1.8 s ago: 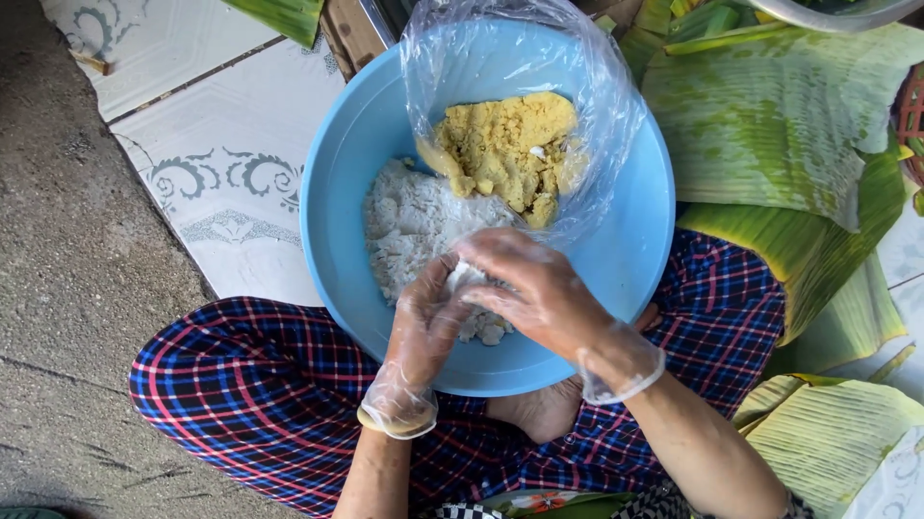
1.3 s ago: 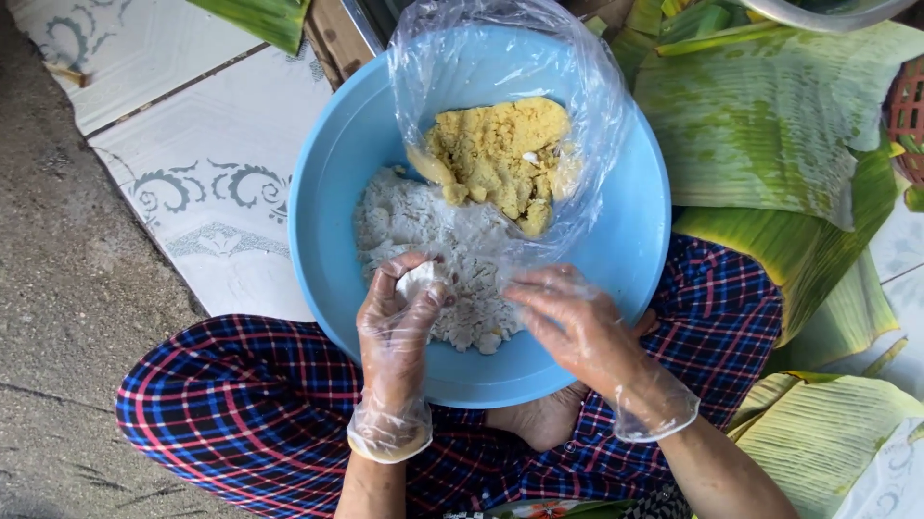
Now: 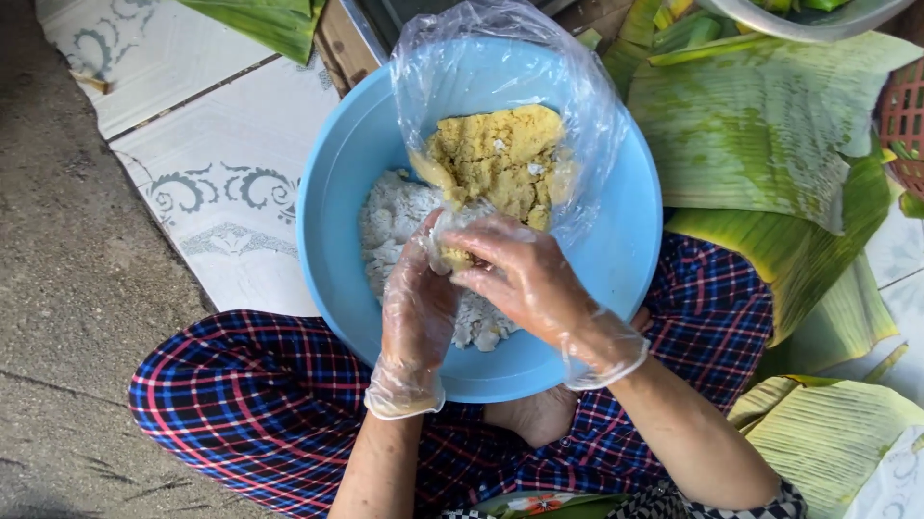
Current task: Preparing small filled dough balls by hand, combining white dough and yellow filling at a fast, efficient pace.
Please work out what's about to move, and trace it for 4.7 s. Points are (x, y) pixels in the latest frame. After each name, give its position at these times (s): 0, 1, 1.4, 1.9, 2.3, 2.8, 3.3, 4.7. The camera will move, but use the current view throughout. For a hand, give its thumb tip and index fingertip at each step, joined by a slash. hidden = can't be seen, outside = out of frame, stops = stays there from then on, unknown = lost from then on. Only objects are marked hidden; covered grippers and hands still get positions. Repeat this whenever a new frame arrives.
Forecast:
white dough ball: (450, 242) (418, 255) (413, 259) (419, 260) (424, 251) (427, 253) (438, 250) (437, 262)
pinch of yellow filling: (455, 257) hidden hidden hidden hidden (501, 201) (462, 258) (440, 265)
left hand: (427, 249)/(438, 210) (412, 252)/(405, 232) (404, 260)/(396, 240) (411, 262)/(401, 239) (433, 260)/(404, 218) (430, 260)/(408, 226) (422, 252)/(430, 226) (425, 267)/(422, 235)
right hand: (463, 276)/(443, 238) (475, 201)/(457, 159) (473, 197)/(450, 162) (501, 164)/(474, 138) (495, 179)/(471, 104) (506, 195)/(497, 187) (458, 271)/(445, 247) (445, 284)/(439, 246)

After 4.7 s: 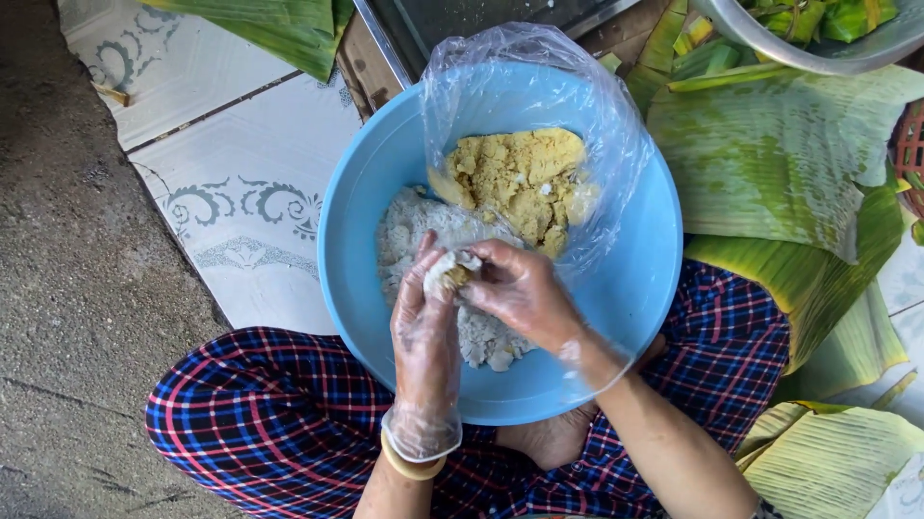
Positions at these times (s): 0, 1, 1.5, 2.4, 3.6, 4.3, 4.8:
white dough ball: (453, 272) (450, 278) (443, 276) (469, 278) (473, 282) (524, 272) (505, 320)
left hand: (442, 277)/(439, 245) (427, 271)/(446, 260) (430, 273)/(435, 266) (448, 274)/(460, 244) (483, 280)/(477, 259) (429, 288)/(430, 240) (471, 275)/(452, 215)
right hand: (460, 294)/(455, 256) (461, 293)/(448, 284) (458, 301)/(437, 285) (487, 287)/(481, 263) (483, 297)/(482, 285) (527, 245)/(503, 260) (519, 304)/(490, 266)

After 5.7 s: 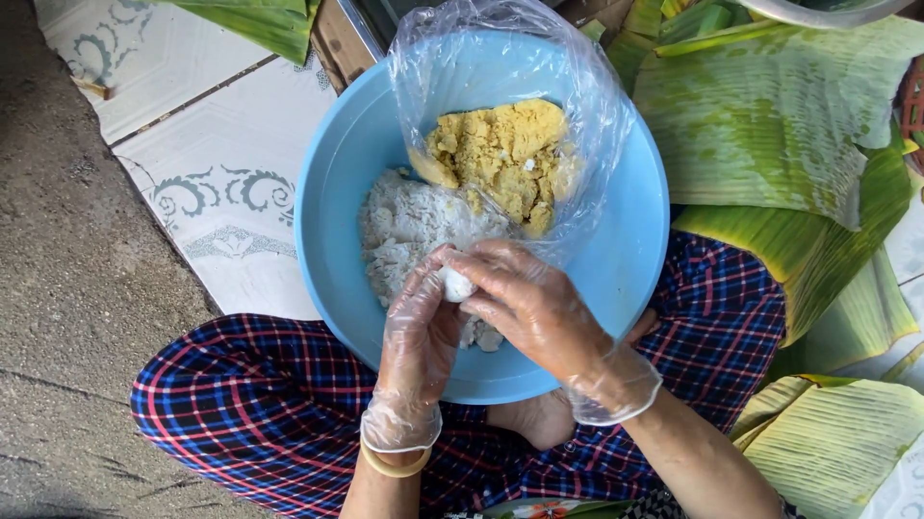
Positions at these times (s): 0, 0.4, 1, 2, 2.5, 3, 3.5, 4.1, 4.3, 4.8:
white dough ball: (458, 283) (458, 282) (425, 294) (519, 260) hidden hidden hidden hidden hidden hidden
left hand: (436, 280)/(449, 251) (456, 284)/(457, 254) (402, 278)/(421, 272) (397, 311)/(420, 264) (447, 299)/(409, 231) (409, 251)/(365, 195) (343, 262)/(337, 224) (314, 257)/(309, 227) (323, 259)/(319, 226) (378, 265)/(379, 232)
right hand: (469, 307)/(447, 261) (476, 289)/(464, 280) (480, 292)/(474, 276) (514, 229)/(502, 248) (480, 326)/(440, 278) (464, 313)/(441, 282) unknown

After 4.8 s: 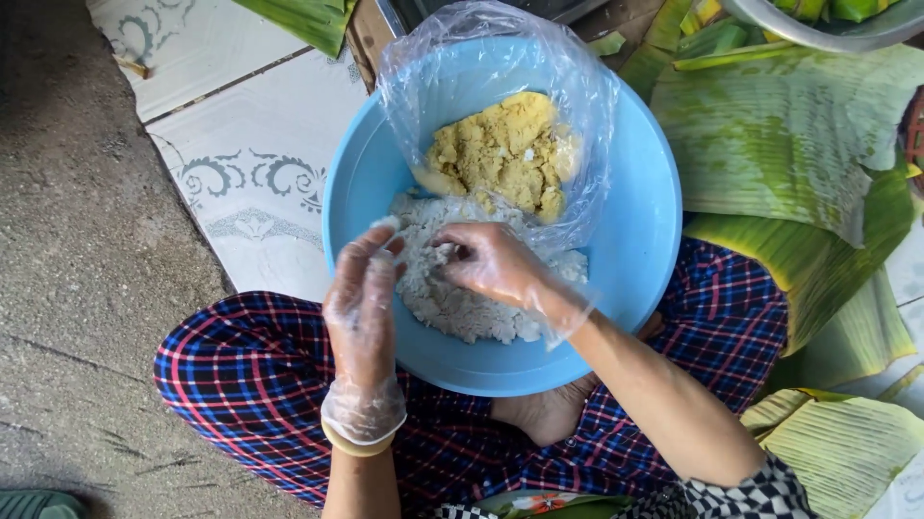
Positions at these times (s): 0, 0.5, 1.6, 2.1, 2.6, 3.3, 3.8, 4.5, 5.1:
white dough ball: (445, 255) (449, 264) (441, 261) (420, 246) (426, 256) (463, 269) (453, 268) (453, 270) (402, 254)
left hand: (387, 259)/(388, 227) (445, 267)/(453, 245) (421, 254)/(431, 231) (431, 251)/(422, 233) (426, 247)/(425, 243) (482, 282)/(468, 239) (474, 274)/(456, 239) (457, 263)/(451, 245) (409, 244)/(391, 229)
right hand: (433, 275)/(420, 247) (458, 281)/(452, 260) (469, 291)/(463, 273) (480, 278)/(460, 230) (479, 331)/(469, 317) (473, 266)/(479, 256) (495, 275)/(485, 220) (479, 262)/(476, 259) (468, 175)/(456, 165)

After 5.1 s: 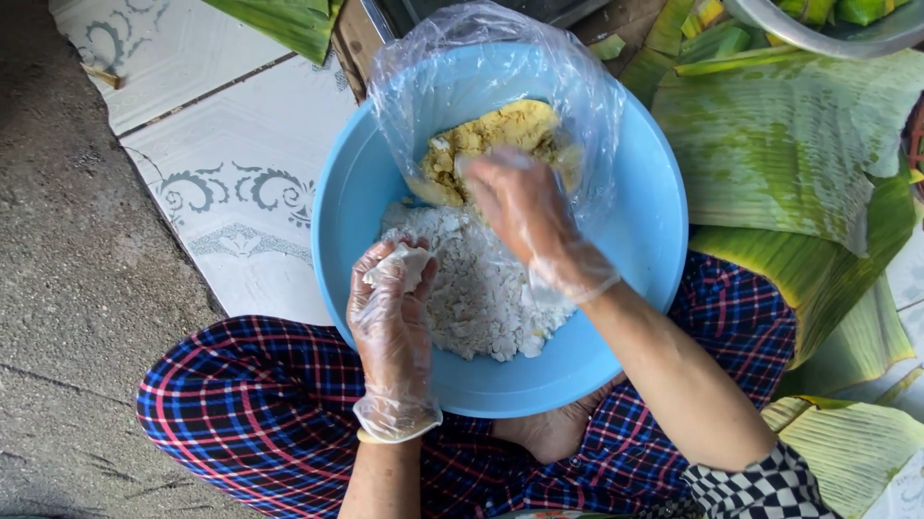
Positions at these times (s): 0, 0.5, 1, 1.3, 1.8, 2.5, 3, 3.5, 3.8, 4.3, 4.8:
white dough ball: (401, 267) (400, 257) (420, 265) (437, 261) (432, 261) (428, 267) (470, 228) (444, 222) (459, 229) (452, 222) (470, 238)
pinch of yellow filling: hidden hidden hidden hidden hidden hidden (504, 221) (500, 214) (498, 210) (487, 225) (474, 241)
left hand: (408, 257)/(390, 240) (408, 251)/(394, 235) (421, 258)/(413, 237) (443, 265)/(440, 232) (437, 266)/(424, 228) (429, 257)/(424, 240) (448, 207)/(463, 189) (414, 212)/(427, 186) (428, 215)/(448, 191) (440, 226)/(439, 193) (455, 243)/(447, 183)
right hand: (469, 183)/(456, 172) (486, 149)/(467, 137) (525, 192)/(514, 189) (462, 260)/(458, 252) (531, 310)/(516, 298) (519, 196)/(505, 184) (508, 226)/(495, 206) (527, 204)/(514, 186) (498, 220)/(481, 200) (471, 234)/(459, 215) (482, 242)/(474, 198)

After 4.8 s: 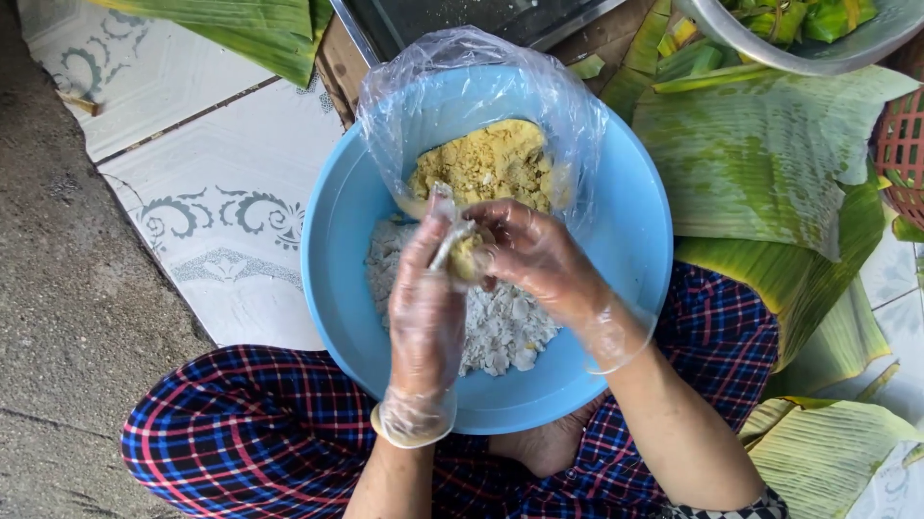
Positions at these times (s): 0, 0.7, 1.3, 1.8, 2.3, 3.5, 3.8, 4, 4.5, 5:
white dough ball: (461, 252) (457, 250) (454, 247) (456, 255) (458, 249) (456, 264) (502, 252) (513, 276) hidden hidden
left hand: (446, 259)/(436, 200) (439, 235)/(450, 216) (415, 245)/(431, 193) (422, 243)/(455, 221) (426, 242)/(450, 236) (395, 249)/(456, 235) (397, 274)/(445, 225) (386, 258)/(407, 214) (392, 282)/(350, 216) (495, 335)/(464, 248)
right hand: (472, 255)/(463, 212) (451, 244)/(451, 227) (459, 287)/(453, 217) (469, 278)/(447, 249) (472, 266)/(464, 257) (488, 312)/(477, 274) (487, 239)/(477, 246) (518, 219)/(505, 265) (481, 331)/(446, 281) (494, 293)/(468, 206)

